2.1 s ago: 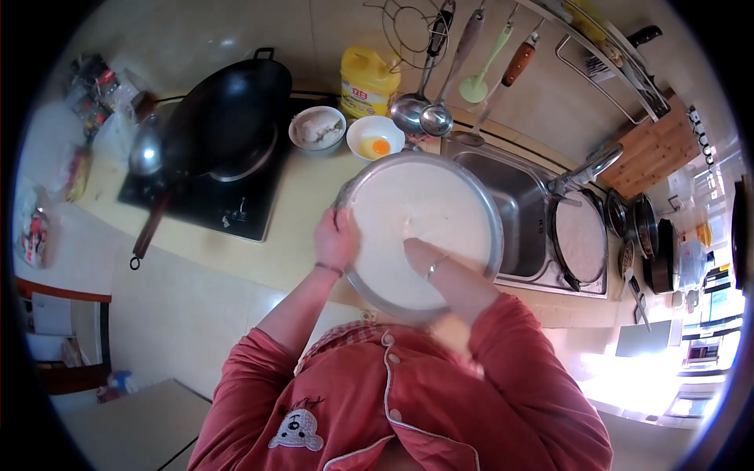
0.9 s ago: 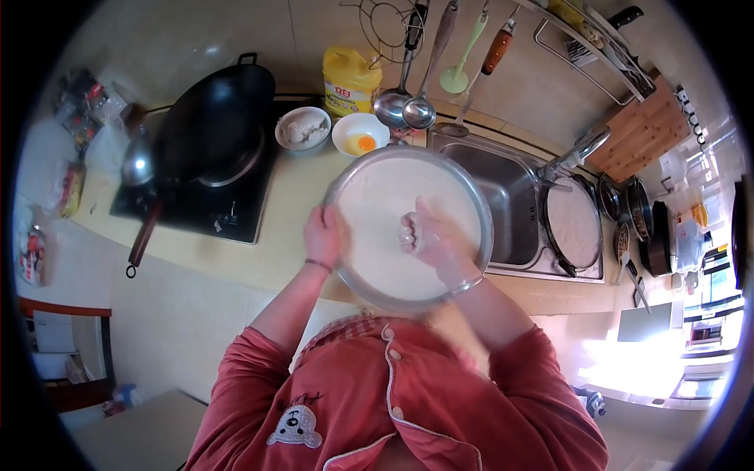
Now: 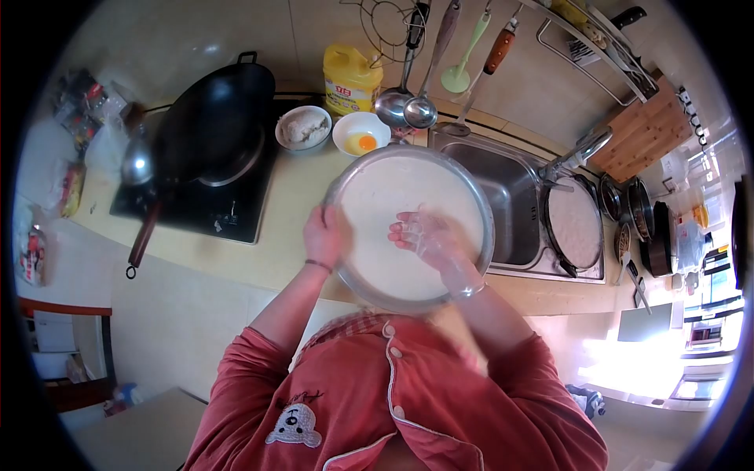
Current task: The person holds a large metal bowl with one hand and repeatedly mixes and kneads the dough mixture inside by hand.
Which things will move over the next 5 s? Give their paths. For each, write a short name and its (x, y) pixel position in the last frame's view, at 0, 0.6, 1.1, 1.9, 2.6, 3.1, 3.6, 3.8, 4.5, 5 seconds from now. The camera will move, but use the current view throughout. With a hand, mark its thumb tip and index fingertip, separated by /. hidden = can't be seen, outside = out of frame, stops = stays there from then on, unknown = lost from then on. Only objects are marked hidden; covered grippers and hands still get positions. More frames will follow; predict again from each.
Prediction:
right hand: (420, 209)/(400, 218) (415, 224)/(399, 218) (383, 231)/(380, 228) (432, 236)/(429, 234) (419, 285)/(420, 284) (385, 253)/(383, 250) (404, 217)/(389, 220) (402, 228)/(390, 222) (415, 213)/(392, 215) (406, 220)/(399, 215)

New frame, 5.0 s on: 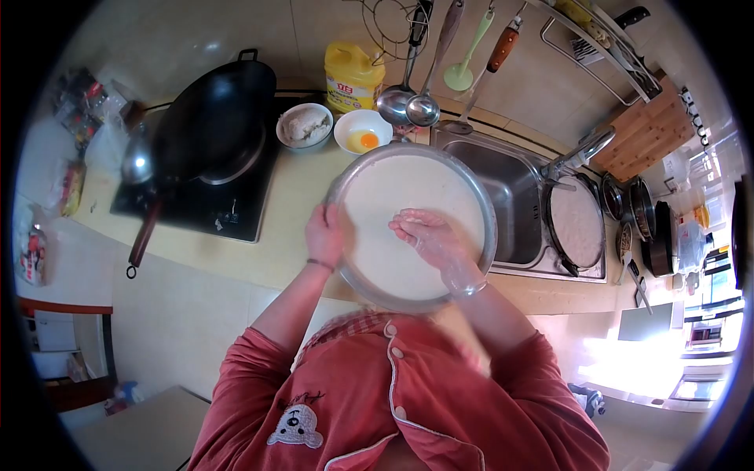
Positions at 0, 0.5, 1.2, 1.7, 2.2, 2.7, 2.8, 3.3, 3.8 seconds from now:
right hand: (409, 219)/(401, 214) (409, 224)/(404, 207) (428, 205)/(407, 212) (419, 217)/(409, 211) (426, 205)/(408, 218) (385, 225)/(383, 212) (395, 225)/(393, 218) (406, 235)/(407, 236) (406, 276)/(408, 280)

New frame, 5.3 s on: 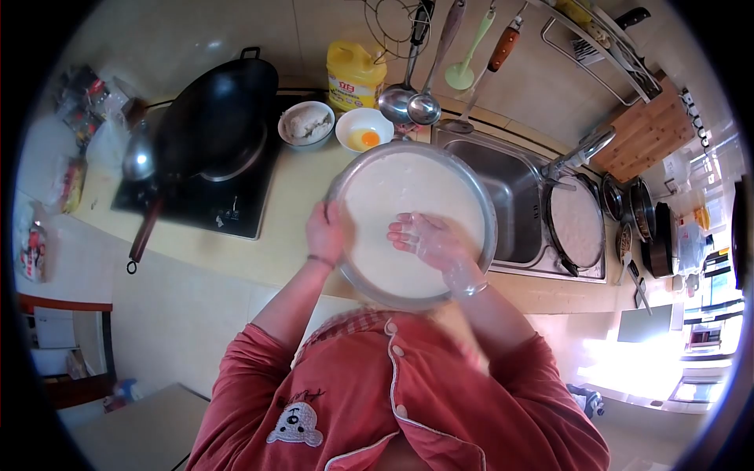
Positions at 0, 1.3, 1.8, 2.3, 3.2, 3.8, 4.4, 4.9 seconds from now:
right hand: (415, 217)/(399, 219) (402, 228)/(397, 224) (378, 224)/(373, 216) (411, 216)/(413, 218) (410, 282)/(411, 282) (399, 220)/(390, 227) (410, 214)/(400, 212) (418, 225)/(413, 208)

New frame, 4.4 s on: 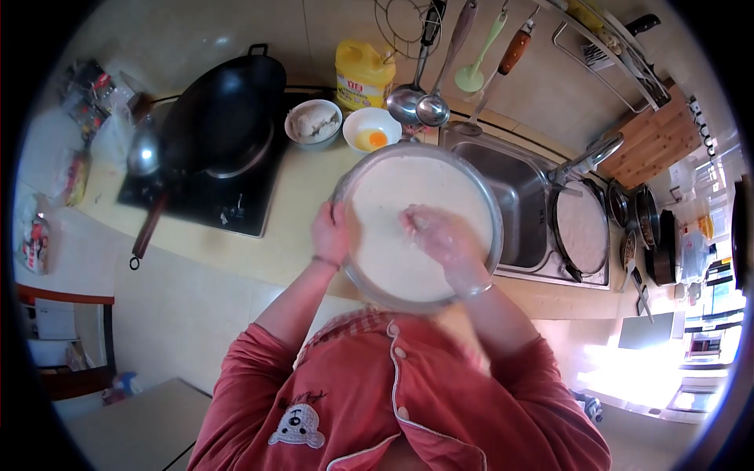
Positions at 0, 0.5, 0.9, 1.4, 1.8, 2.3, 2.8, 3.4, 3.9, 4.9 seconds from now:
right hand: (417, 216)/(407, 214) (425, 228)/(420, 211) (419, 229)/(408, 210) (420, 222)/(412, 215) (434, 207)/(419, 215) (428, 209)/(432, 229) (419, 219)/(407, 213) (407, 213)/(398, 204) (397, 210)/(396, 212) (401, 269)/(404, 267)

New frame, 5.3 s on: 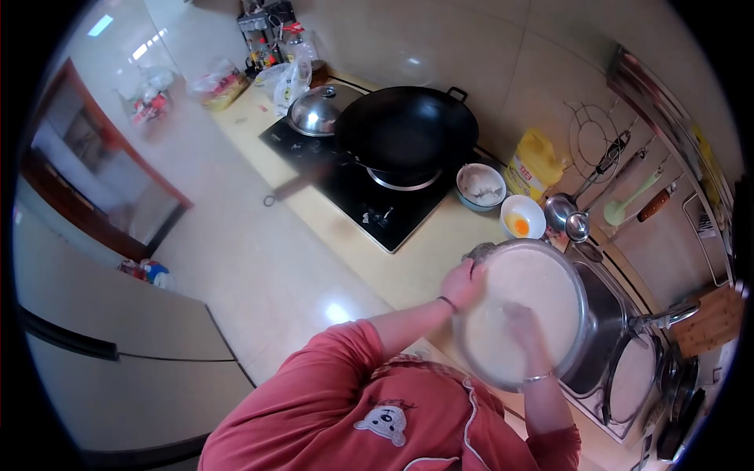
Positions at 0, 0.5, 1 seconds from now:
right hand: (504, 311)/(506, 310) (538, 309)/(535, 300) (568, 297)/(553, 298)

